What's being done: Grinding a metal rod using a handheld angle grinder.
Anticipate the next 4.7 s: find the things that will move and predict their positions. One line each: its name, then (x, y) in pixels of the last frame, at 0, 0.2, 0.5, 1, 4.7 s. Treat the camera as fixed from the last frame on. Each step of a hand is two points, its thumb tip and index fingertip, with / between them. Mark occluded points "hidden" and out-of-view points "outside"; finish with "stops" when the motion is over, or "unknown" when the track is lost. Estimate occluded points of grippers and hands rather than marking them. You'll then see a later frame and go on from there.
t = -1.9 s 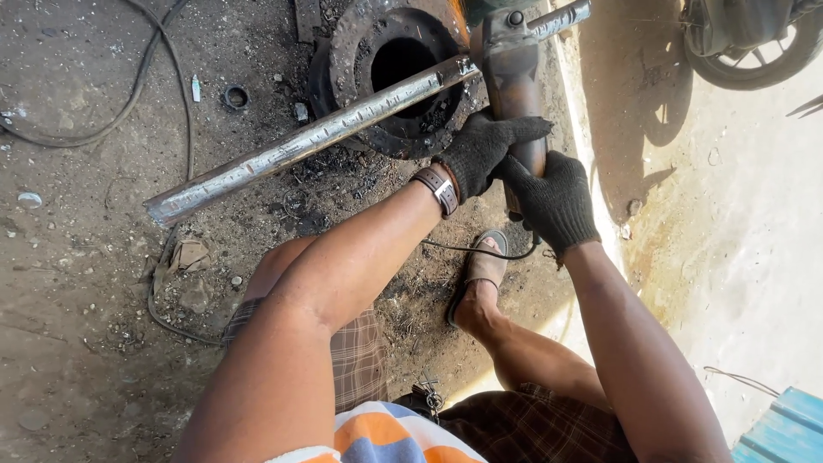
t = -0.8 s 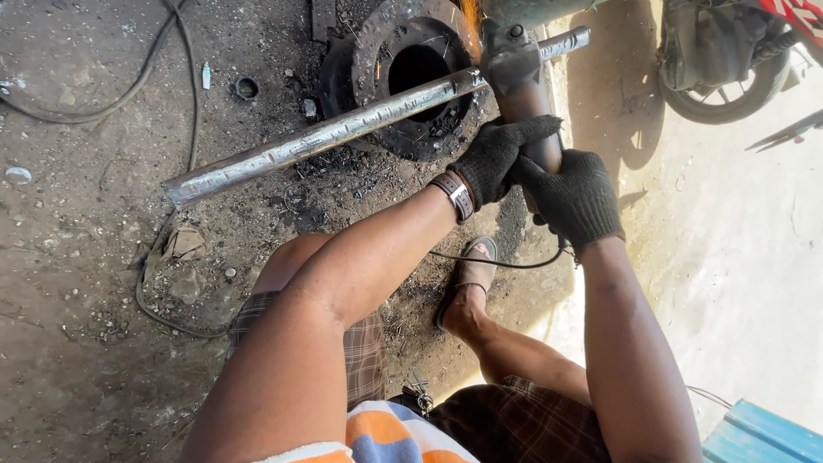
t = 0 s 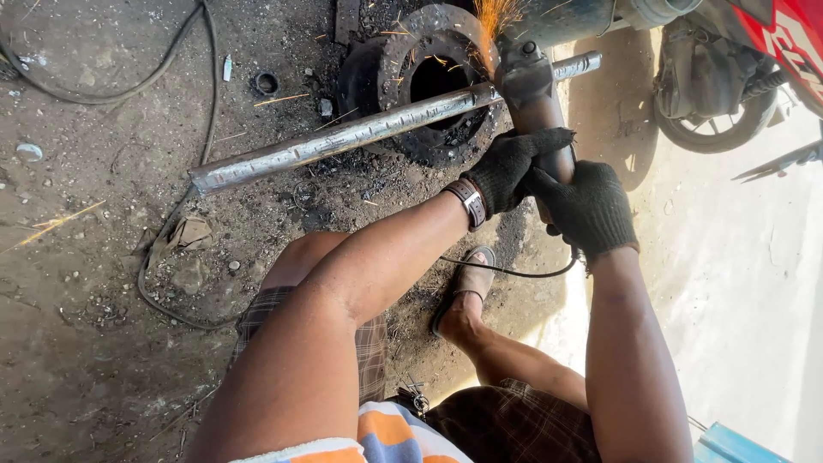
angle grinder: (539, 126) (539, 123) (542, 119) (551, 143) (528, 167)
left hand: (576, 136)/(559, 132) (576, 132)/(558, 130) (577, 131)/(560, 127) (584, 162)/(562, 153) (575, 194)/(552, 184)
right hand: (522, 168)/(545, 196) (526, 168)/(547, 191) (523, 160)/(543, 184) (536, 187)/(549, 211) (567, 407)/(570, 403)

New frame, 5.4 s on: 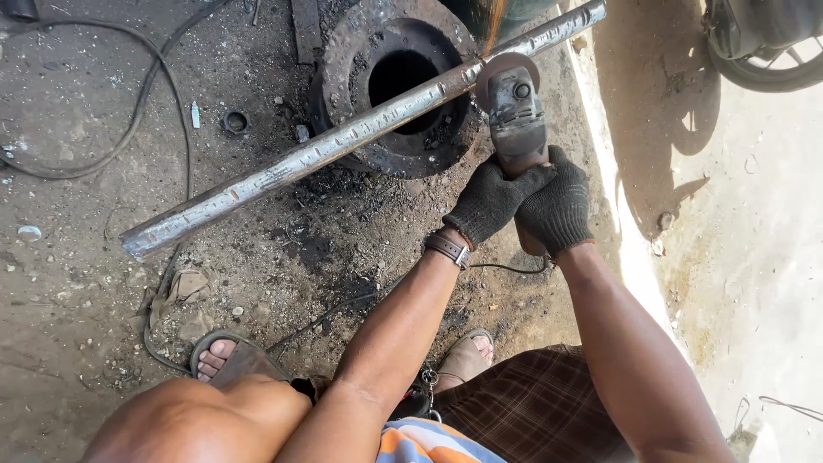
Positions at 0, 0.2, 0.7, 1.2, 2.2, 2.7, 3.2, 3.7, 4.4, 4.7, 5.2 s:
angle grinder: (519, 148) (518, 149) (526, 141) (524, 138) (527, 128) (527, 124) (528, 119) (531, 116) (523, 111) (527, 116) (528, 120)
left hand: (557, 166)/(538, 160) (557, 166)/(537, 159) (562, 159)/(542, 155) (565, 151)/(547, 151) (570, 135)/(549, 145) (572, 127)/(550, 144) (571, 125)/(551, 142) (564, 118)/(548, 135) (559, 119)/(542, 137) (566, 129)/(549, 143) (568, 134)/(545, 149)
right hand: (589, 356)/(592, 348) (580, 333)/(583, 325) (529, 202)/(532, 195) (518, 148)/(519, 144) (542, 131)/(531, 129) (541, 122)/(533, 123) (537, 115)/(528, 118) (542, 114)/(534, 116) (541, 107)/(531, 114) (544, 118)/(533, 124) (540, 118)/(528, 126)

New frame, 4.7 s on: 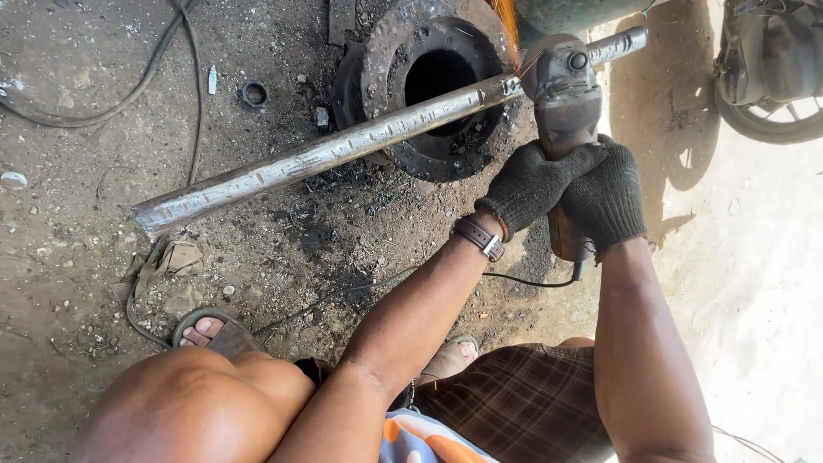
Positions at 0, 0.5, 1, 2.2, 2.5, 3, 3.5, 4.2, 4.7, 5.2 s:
angle grinder: (568, 131) (569, 136) (569, 143) (558, 142) (561, 145) (558, 144) (669, 170) (672, 154) (598, 167) (596, 190)
long metal rod: (392, 129) (392, 129) (392, 129) (392, 129) (392, 129) (392, 129) (392, 129) (396, 138) (399, 146) (420, 147)
left hand: (613, 152)/(584, 162) (616, 157)/(580, 167) (622, 159)/(576, 175) (601, 158)/(575, 180) (604, 161)/(580, 173) (591, 165)/(574, 175) (507, 61)/(508, 86) (323, 238)/(287, 205) (311, 202)/(274, 235) (280, 220)/(254, 228)
right hand: (585, 136)/(569, 140) (582, 136)/(564, 141) (576, 150)/(568, 153) (551, 142)/(552, 152) (546, 146)/(550, 158) (537, 151)/(554, 163) (631, 169)/(667, 164) (637, 159)/(674, 150) (575, 199)/(600, 188) (566, 191)/(584, 181)

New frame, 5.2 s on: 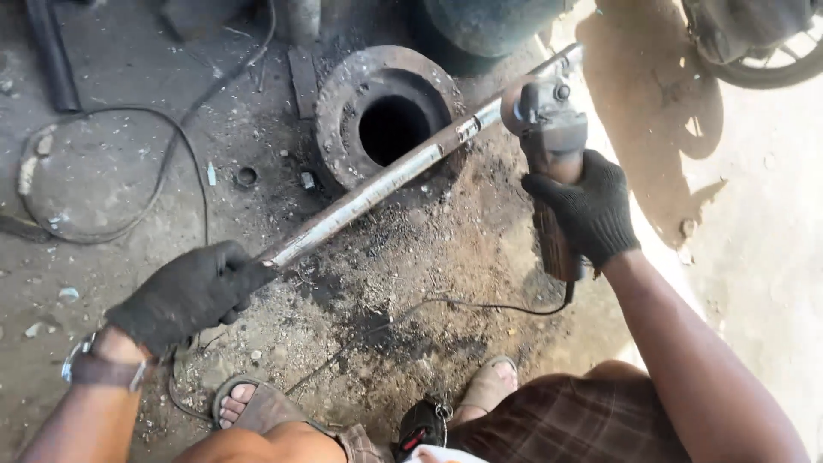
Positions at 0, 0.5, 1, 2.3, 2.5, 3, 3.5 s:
angle grinder: (554, 167) (518, 148) (514, 148) (508, 166) (515, 163) (505, 177) (520, 156)
long metal rod: (399, 174) (402, 157) (401, 155) (405, 152) (404, 155) (407, 153) (392, 164)
left hand: (270, 265)/(252, 278) (269, 258)/(262, 295) (268, 263)/(261, 297) (263, 270)/(243, 255) (255, 273)/(247, 240) (272, 272)/(243, 256) (264, 305)/(231, 303)
right hand: (524, 175)/(544, 162) (490, 164)/(512, 147) (485, 165)/(502, 146) (479, 185)/(491, 146) (490, 175)/(500, 169) (476, 191)/(490, 127) (477, 171)/(510, 157)

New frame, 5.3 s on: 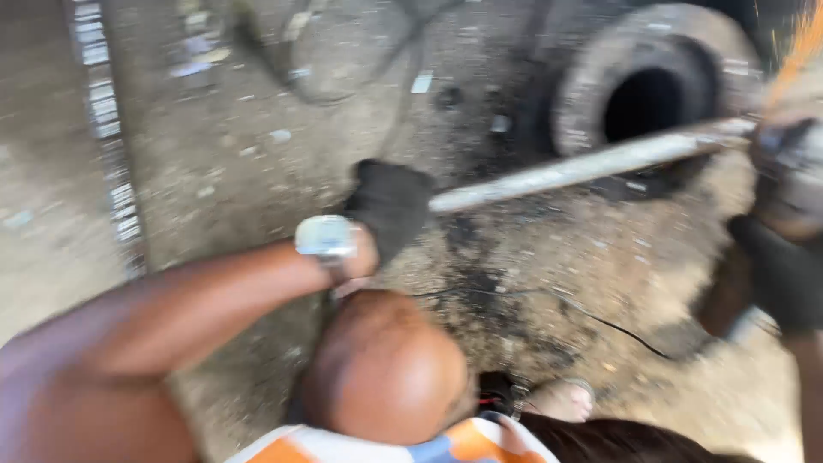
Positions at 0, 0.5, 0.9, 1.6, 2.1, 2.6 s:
angle grinder: (775, 212) (757, 217) (769, 215) (761, 214) (759, 216) (762, 211)
long metal rod: (639, 153) (612, 154) (603, 159) stops
left hand: (412, 210)/(415, 203) (427, 224)/(402, 219) (427, 226)/(400, 215) (427, 232)/(402, 216) stops
right hand: (733, 220)/(748, 225) (715, 222)/(756, 196) (722, 218)/(760, 198) (717, 215)/(745, 201) (713, 220)/(743, 204) (719, 211)/(745, 199)

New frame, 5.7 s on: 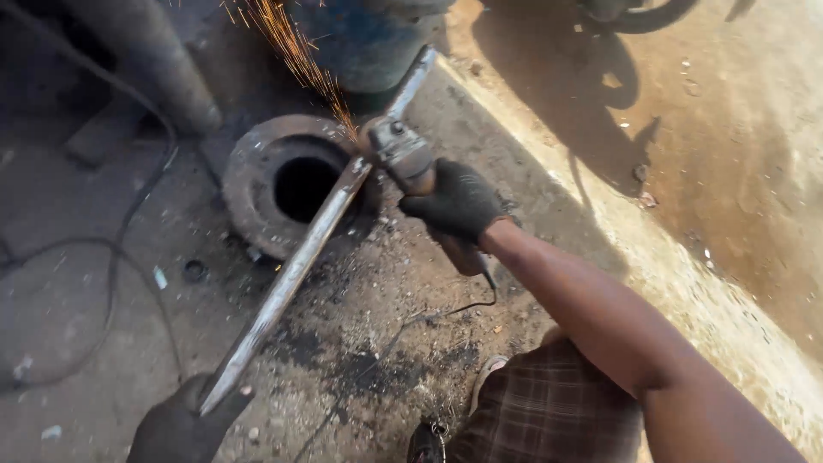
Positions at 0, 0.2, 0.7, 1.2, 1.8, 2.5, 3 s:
angle grinder: (422, 186) (421, 179) (419, 179) (417, 167) (417, 170) stops
left hand: (247, 386)/(231, 394) (248, 387)/(232, 397) (252, 395)/(233, 388) (252, 398)/(233, 389) (249, 397)/(220, 384) (246, 398)/(216, 388) (250, 396)/(213, 396)

